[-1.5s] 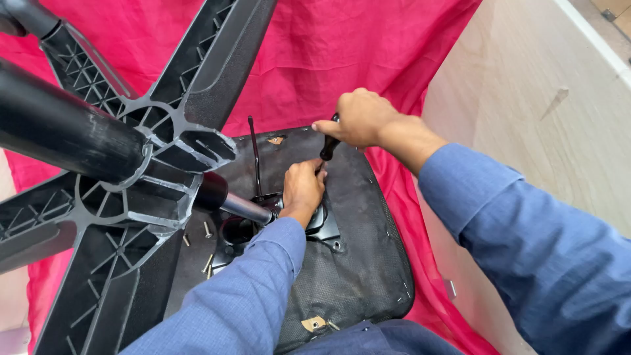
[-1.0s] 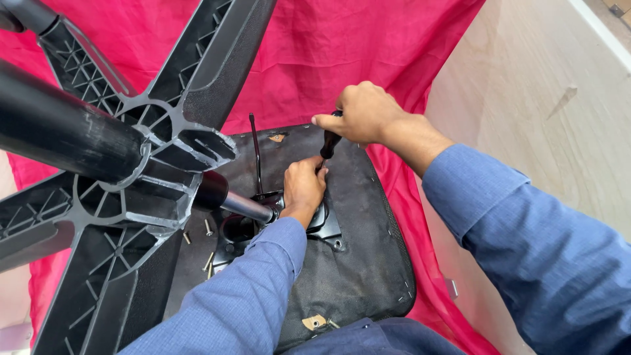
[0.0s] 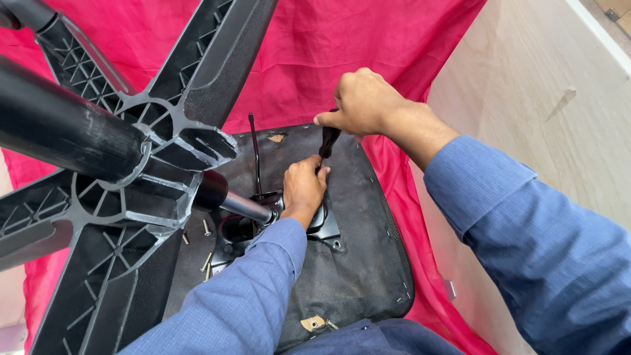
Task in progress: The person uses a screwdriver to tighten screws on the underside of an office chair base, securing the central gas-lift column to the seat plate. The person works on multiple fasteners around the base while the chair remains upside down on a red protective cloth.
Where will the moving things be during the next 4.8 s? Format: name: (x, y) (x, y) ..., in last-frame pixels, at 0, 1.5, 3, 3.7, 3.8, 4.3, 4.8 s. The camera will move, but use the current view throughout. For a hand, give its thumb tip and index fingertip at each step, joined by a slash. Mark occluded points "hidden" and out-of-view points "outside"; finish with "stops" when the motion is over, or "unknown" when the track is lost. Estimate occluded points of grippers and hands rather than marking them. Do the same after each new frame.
right hand: (322, 120)/(351, 123) (329, 118)/(350, 117) (338, 132)/(341, 119) (333, 126)/(352, 120) (325, 130)/(315, 103) (338, 127)/(334, 114) (331, 135)/(325, 107)

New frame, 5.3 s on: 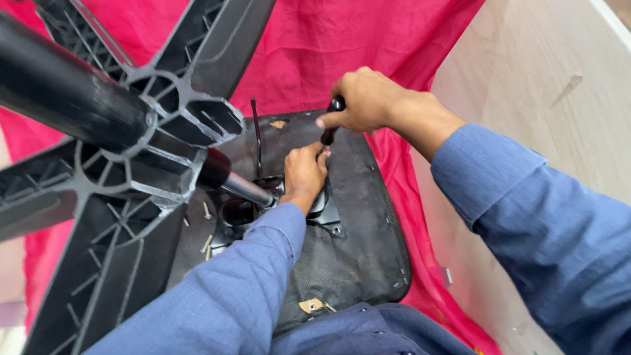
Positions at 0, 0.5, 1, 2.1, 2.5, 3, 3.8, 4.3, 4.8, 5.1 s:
right hand: (324, 123)/(344, 110) (324, 112)/(360, 128) (339, 121)/(365, 110) (337, 139)/(334, 110) (332, 115)/(357, 115) (341, 128)/(341, 115) (337, 132)/(338, 114) (331, 136)/(349, 120) (343, 133)/(360, 124) (335, 126)/(352, 134)

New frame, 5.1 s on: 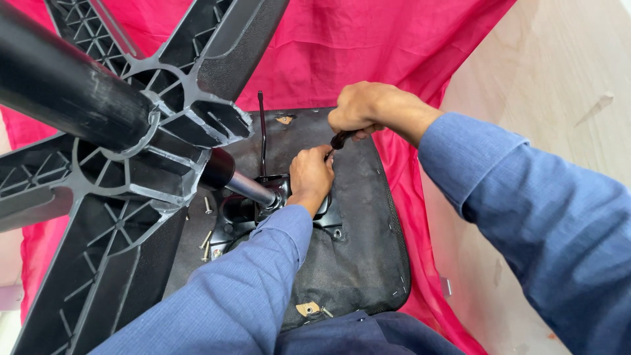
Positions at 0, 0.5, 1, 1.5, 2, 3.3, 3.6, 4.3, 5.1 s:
left hand: (332, 158)/(330, 148) (332, 155)/(330, 149) (331, 159)/(330, 149) (332, 158)/(332, 150) (329, 161)/(332, 140) (345, 149)/(342, 134) (346, 146)/(338, 130) (347, 141)/(337, 132) (347, 147)/(343, 139)
right hand: (344, 127)/(361, 136) (346, 136)/(353, 126) (340, 127)/(364, 134) (346, 134)/(356, 123) (343, 131)/(370, 125) (349, 134)/(346, 111) (351, 129)/(365, 124) (345, 126)/(348, 104) (347, 132)/(347, 108)

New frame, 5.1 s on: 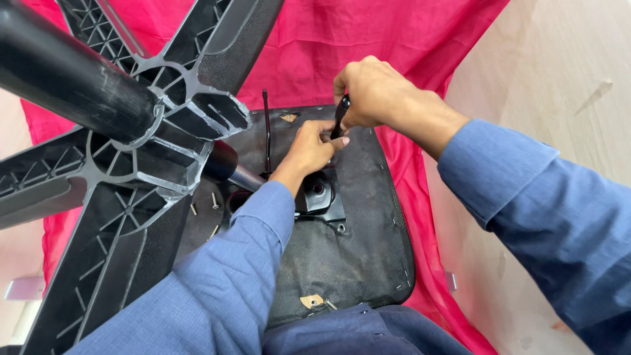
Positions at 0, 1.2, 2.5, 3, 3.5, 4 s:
black-handled screwdriver: (337, 126) (374, 106) (358, 229) (315, 264) (393, 200) (370, 209)
long silver screw: (330, 305) (330, 305) (330, 305) (310, 294) (308, 296) (306, 297)
left hand: (348, 142)/(345, 134) (289, 172)/(283, 190) (298, 268)/(294, 269) (307, 282)/(301, 279) (311, 288)/(303, 285) (315, 294)/(306, 280)
right hand: (347, 127)/(347, 103) (398, 104)/(379, 124) (347, 258)/(344, 254) (321, 299)/(321, 284) (366, 224)/(373, 220) (350, 239)/(357, 233)

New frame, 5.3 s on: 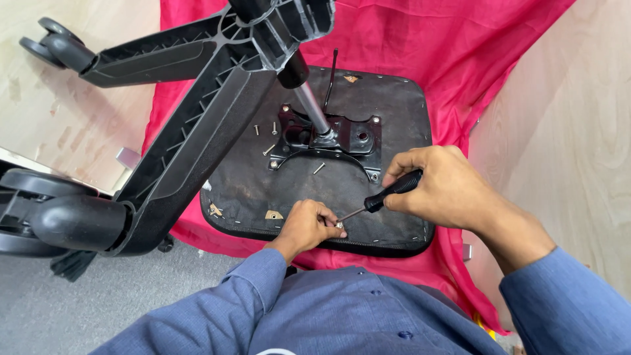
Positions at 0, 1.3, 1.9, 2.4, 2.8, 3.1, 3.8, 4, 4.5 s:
black-handled screwdriver: (376, 202) (360, 209) (360, 210) (357, 208) (350, 209) (357, 218) (376, 190) (372, 194) (377, 193)
long silver screw: (339, 225) (337, 227) (337, 226) (336, 226) (335, 229) (334, 222) (331, 206) (332, 209) (334, 221)
left hand: (343, 235)/(336, 223) (341, 237)/(338, 226) (341, 236)/(338, 224) (341, 237)/(339, 226) (340, 239)/(340, 227) (337, 228)/(331, 228) (331, 214)/(326, 209) (334, 219)/(327, 211) (336, 229)/(341, 220)
right hand: (391, 204)/(395, 186) (382, 218)/(360, 198) (382, 219)/(360, 200) (379, 217)/(360, 197) (359, 213)/(365, 190) (348, 228)/(365, 208) (387, 197)/(408, 185) stops

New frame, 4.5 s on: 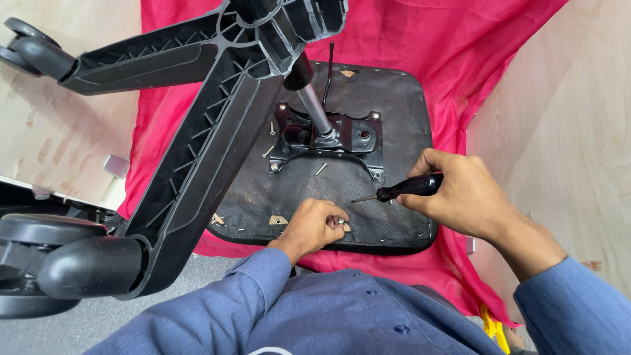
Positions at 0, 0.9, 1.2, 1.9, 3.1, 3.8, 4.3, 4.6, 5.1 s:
black-handled screwdriver: (389, 193) (373, 209) (370, 210) (366, 211) (357, 198) (363, 196) (359, 199) (356, 201) (367, 199)
right hand: (401, 199)/(421, 187) (384, 213)/(392, 189) (382, 217)/(390, 194) (370, 216)/(379, 195) (352, 210)/(357, 168) (346, 213)/(360, 180) (346, 208)/(383, 196) (372, 210)/(353, 183) (353, 212)/(383, 193)

